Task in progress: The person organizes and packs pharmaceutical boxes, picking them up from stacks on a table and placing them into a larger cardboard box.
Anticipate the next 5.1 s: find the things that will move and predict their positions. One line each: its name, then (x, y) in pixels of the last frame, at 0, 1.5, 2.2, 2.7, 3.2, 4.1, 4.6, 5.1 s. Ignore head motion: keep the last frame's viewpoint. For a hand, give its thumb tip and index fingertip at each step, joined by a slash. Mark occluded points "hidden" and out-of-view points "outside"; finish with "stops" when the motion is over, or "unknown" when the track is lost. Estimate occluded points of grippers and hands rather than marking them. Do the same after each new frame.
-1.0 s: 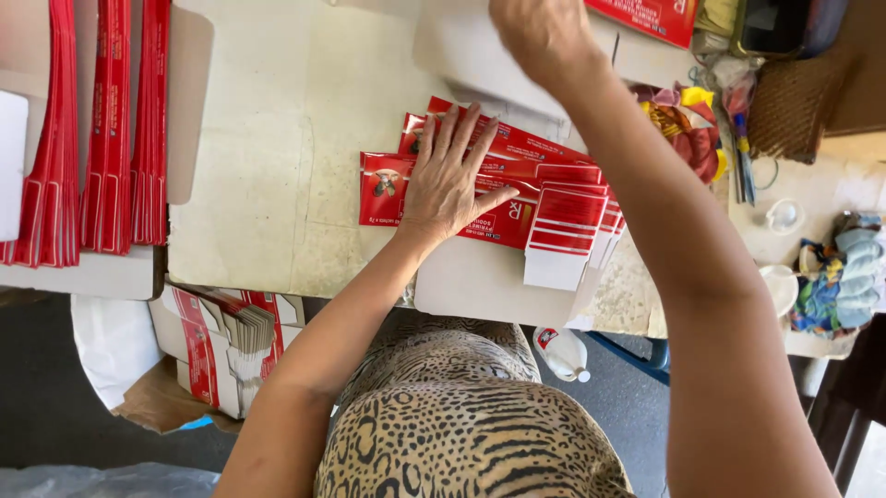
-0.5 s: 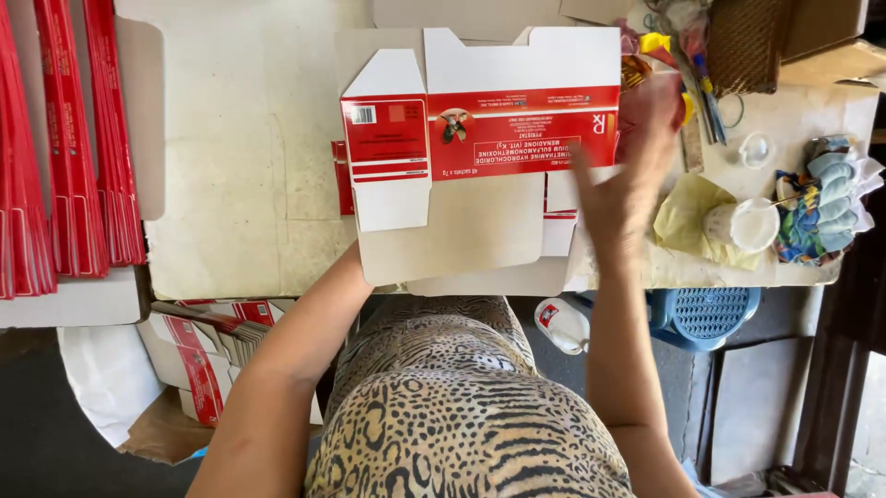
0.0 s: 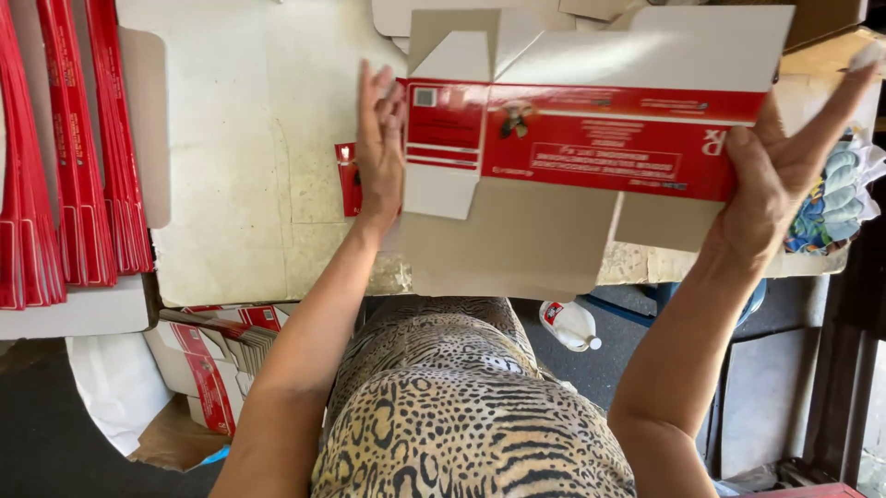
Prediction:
red and white pharmaceutical carton: (574, 145) (512, 210) (439, 204) (438, 196) (444, 187) (461, 192) (460, 191) (454, 205)
left hand: (403, 115)/(372, 67) (398, 150)/(398, 130) (311, 134)/(361, 112) (320, 159)/(335, 144) (411, 197)/(345, 128) (423, 201)/(367, 132) (422, 205)/(363, 139) (424, 210)/(366, 174)
right hand: (736, 124)/(876, 65) (626, 173)/(688, 72) (507, 180)/(589, 119) (496, 178)/(570, 124) (496, 165)/(575, 108) (601, 143)/(588, 135) (587, 142)/(590, 132) (410, 151)/(366, 146)

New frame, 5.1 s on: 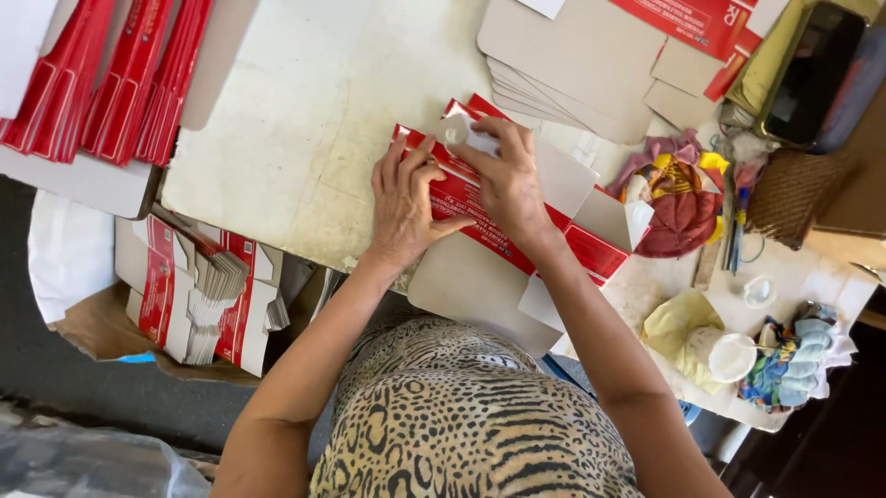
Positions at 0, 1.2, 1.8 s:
red and white pharmaceutical carton: (509, 228) (543, 238) (513, 247)
left hand: (475, 222)/(438, 170) (557, 266)/(531, 253) (535, 241)/(516, 228)
right hand: (489, 165)/(455, 146) (574, 212)/(656, 108) (652, 206)/(683, 140)

